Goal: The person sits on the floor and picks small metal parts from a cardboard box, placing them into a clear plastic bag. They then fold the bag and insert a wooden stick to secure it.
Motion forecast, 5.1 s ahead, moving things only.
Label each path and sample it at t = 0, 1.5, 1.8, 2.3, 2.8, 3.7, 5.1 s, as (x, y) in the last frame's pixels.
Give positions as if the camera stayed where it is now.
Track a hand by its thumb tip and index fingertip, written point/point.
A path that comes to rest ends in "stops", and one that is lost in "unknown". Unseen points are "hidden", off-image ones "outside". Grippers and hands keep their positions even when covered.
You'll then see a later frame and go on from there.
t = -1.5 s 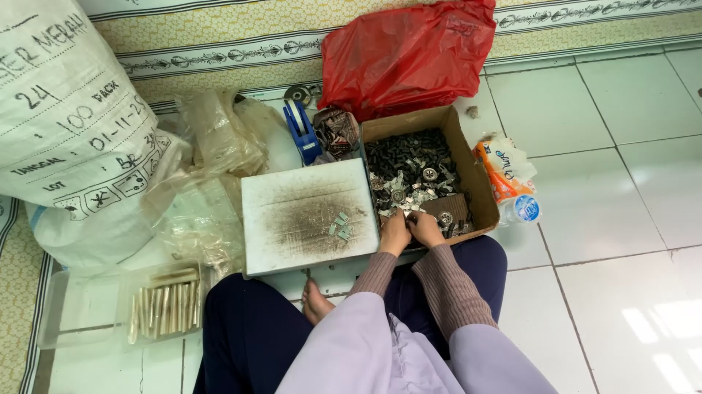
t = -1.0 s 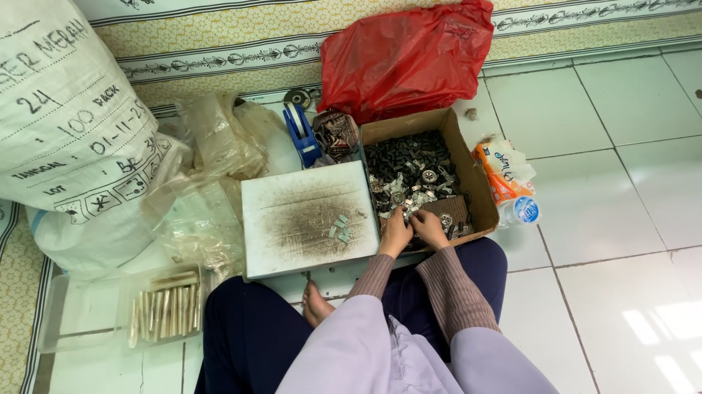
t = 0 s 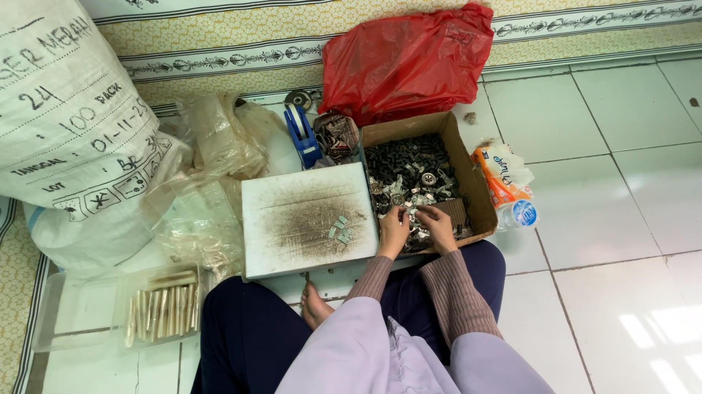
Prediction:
small flat metal part: (409, 210) (415, 212) (415, 209) (410, 207) (345, 224) hidden hidden
left hand: (406, 214)/(407, 211) (412, 215)/(414, 209) (415, 215)/(412, 204) (410, 211)/(408, 207) (344, 225)/(342, 223) (371, 211)/(367, 200) (401, 216)/(403, 215)
right hand: (414, 213)/(418, 206) (418, 209)/(421, 207) (419, 208)/(421, 205) (412, 207)/(414, 203) (348, 224)/(349, 219) (386, 196)/(390, 190) (411, 215)/(408, 212)

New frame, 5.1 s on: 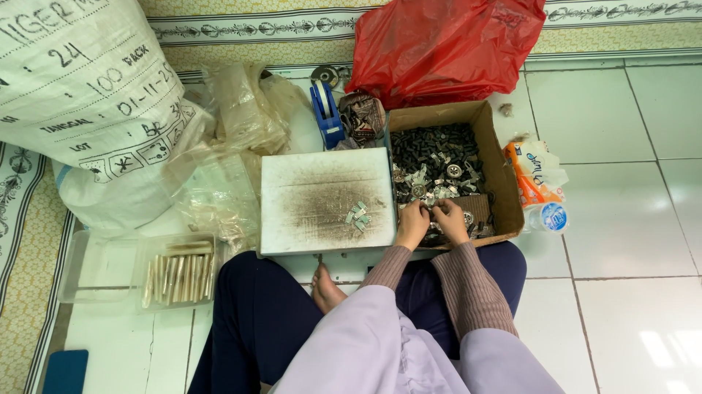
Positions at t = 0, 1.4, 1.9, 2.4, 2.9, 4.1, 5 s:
small flat metal part: (429, 205) (436, 201) (435, 198) (427, 199) (357, 210) hidden hidden
left hand: (423, 209)/(425, 209) (432, 200)/(434, 198) (433, 201)/(433, 192) (427, 201)/(424, 192) (354, 214)/(350, 209) (426, 223)/(425, 198) (419, 206)/(419, 198)
right hand: (433, 209)/(430, 205) (441, 198)/(441, 198) (437, 200)/(434, 205) (429, 205)/(424, 210) (364, 217)/(361, 212) (428, 217)/(434, 199) (432, 200)/(433, 206)

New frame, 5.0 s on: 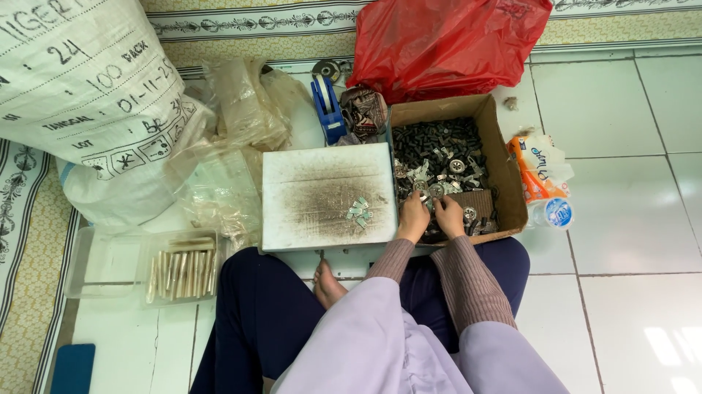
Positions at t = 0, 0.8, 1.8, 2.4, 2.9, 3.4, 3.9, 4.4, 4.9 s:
small flat metal part: (428, 199) (431, 191) (437, 194) (375, 206) (359, 210) hidden hidden hidden hidden
left hand: (421, 204)/(421, 195) (428, 195)/(426, 185) (433, 194)/(434, 192) (372, 208)/(367, 201) (357, 215)/(353, 209) (381, 199)/(379, 192) (432, 214)/(434, 200) (427, 211)/(428, 204) (424, 198)/(423, 197)
right hand: (434, 198)/(435, 204) (434, 195)/(435, 194) (444, 194)/(440, 198) (378, 211)/(377, 205) (366, 215)/(368, 203) (392, 188)/(391, 186) (424, 208)/(426, 197) (426, 215)/(431, 207) (431, 196)/(433, 192)

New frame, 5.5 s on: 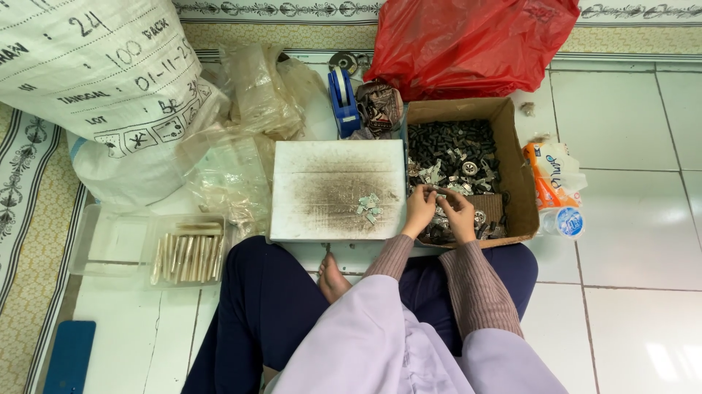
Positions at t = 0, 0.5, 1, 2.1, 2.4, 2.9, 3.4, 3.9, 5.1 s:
small flat metal part: (438, 194) (442, 194) (448, 198) (392, 193) (364, 201) (363, 202) (362, 203) (362, 204) hidden
left hand: (436, 192)/(434, 191) (437, 195)/(435, 186) (445, 200)/(442, 195) (389, 200)/(387, 184) (359, 205)/(360, 196) (359, 208)/(359, 200) (361, 206)/(352, 202) (358, 205)/(353, 201) (422, 221)/(427, 205)
right hand: (438, 196)/(440, 187) (456, 193)/(456, 191) (454, 193)/(453, 195) (397, 194)/(397, 188) (370, 198)/(369, 195) (368, 201)/(369, 196) (369, 200)/(369, 196) (367, 200)/(369, 197) (431, 216)/(435, 206)

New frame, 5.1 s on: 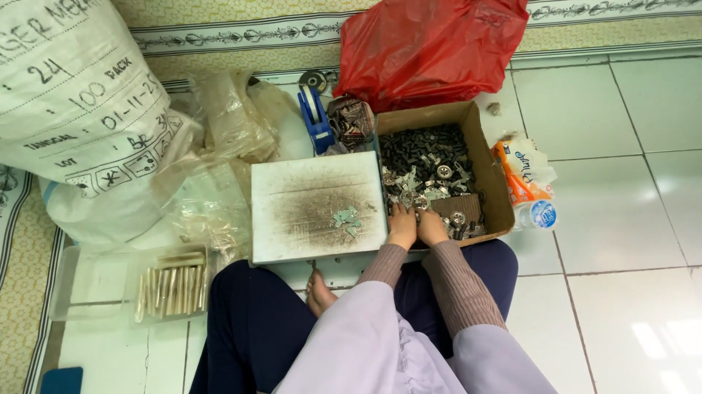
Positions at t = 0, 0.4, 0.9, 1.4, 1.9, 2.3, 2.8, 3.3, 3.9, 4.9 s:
small flat metal part: hidden hidden (416, 206) (422, 200) (429, 201) (426, 202) (428, 202) (426, 198) (409, 201) (346, 213)
left hand: (408, 225)/(411, 209) (405, 216)/(406, 217) (411, 210)/(409, 209) (413, 198)/(413, 197) (425, 202)/(425, 199) (418, 198)/(418, 196) (421, 201)/(423, 200) (424, 198)/(423, 194) (406, 204)/(409, 198) (339, 221)/(337, 217)
right hand: (415, 219)/(419, 209) (413, 229)/(418, 217) (417, 212)/(418, 205) (430, 200)/(432, 197) (428, 200)/(432, 196) (431, 198)/(430, 194) (430, 202)/(430, 199) (425, 201)/(427, 196) (409, 202)/(408, 199) (348, 221)/(355, 202)

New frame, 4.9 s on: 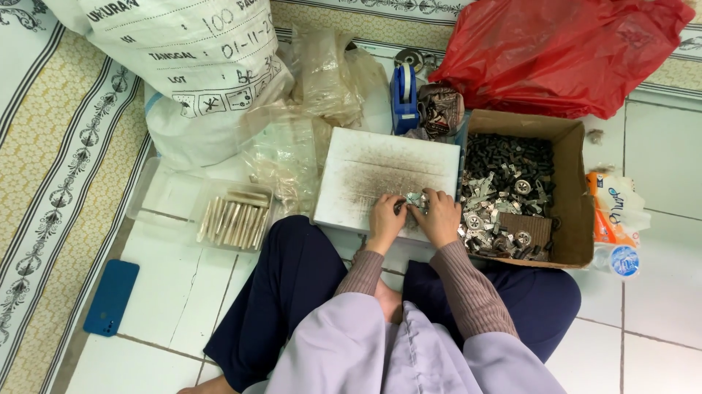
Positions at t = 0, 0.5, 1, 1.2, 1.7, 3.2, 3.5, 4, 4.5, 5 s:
small flat metal part: hidden hidden hidden hidden hidden hidden hidden (486, 215) (500, 208) (502, 206)
left hand: (405, 206)/(404, 201) (414, 202)/(411, 194) (486, 222)/(494, 201) (468, 229)/(475, 211) (463, 229)/(468, 220) (488, 205)/(487, 202) (481, 208)/(481, 204) (483, 216)/(482, 213) (497, 207)/(494, 202) (499, 209)/(492, 204)
right hand: (413, 209)/(426, 192) (426, 200)/(430, 185) (487, 221)/(500, 207) (472, 227)/(481, 212) (467, 230)/(472, 223) (501, 216)/(503, 211) (482, 230)/(491, 225) (485, 219)/(487, 218) (502, 212)/(502, 211) (505, 209)/(511, 201)

